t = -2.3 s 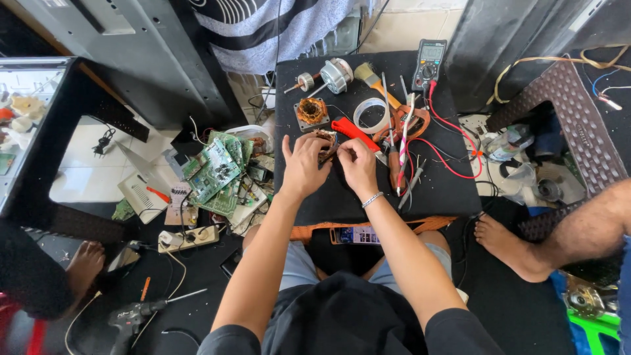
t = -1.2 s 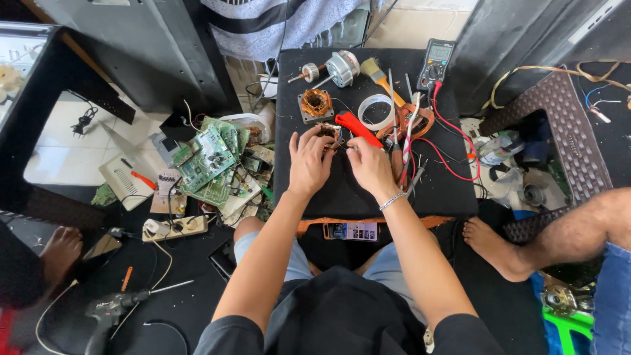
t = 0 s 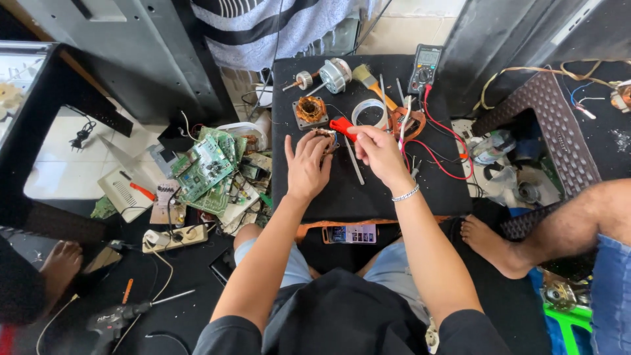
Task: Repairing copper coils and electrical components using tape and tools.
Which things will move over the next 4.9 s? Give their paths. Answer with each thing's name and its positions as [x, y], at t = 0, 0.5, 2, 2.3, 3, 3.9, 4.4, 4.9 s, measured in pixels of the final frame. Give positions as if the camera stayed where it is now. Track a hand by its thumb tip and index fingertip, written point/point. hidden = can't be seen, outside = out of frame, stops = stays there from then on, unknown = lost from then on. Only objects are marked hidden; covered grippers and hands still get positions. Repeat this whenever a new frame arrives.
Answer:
left hand: [331, 155]/[330, 140] [334, 128]/[334, 129] [319, 134]/[319, 134] [318, 135]/[317, 135] [334, 142]/[332, 140] [315, 135]/[317, 139] [327, 137]/[327, 138] [334, 144]/[331, 143]
right hand: [360, 134]/[348, 131] [351, 131]/[345, 129] [355, 138]/[352, 135] [357, 138]/[353, 135] [337, 141]/[339, 141] [348, 136]/[349, 138] [341, 140]/[341, 135] [339, 147]/[341, 151]

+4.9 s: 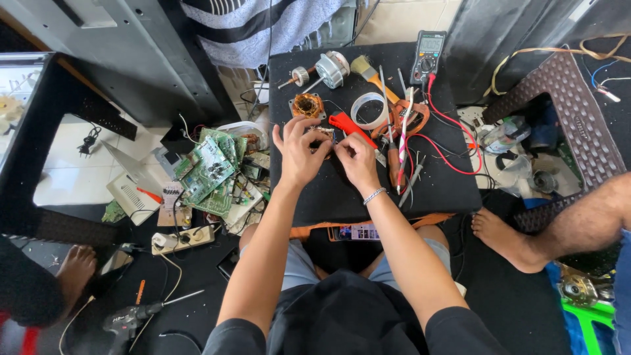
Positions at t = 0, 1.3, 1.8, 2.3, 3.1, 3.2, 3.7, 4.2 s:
left hand: [331, 143]/[327, 143] [315, 138]/[313, 141] [317, 140]/[315, 143] stops

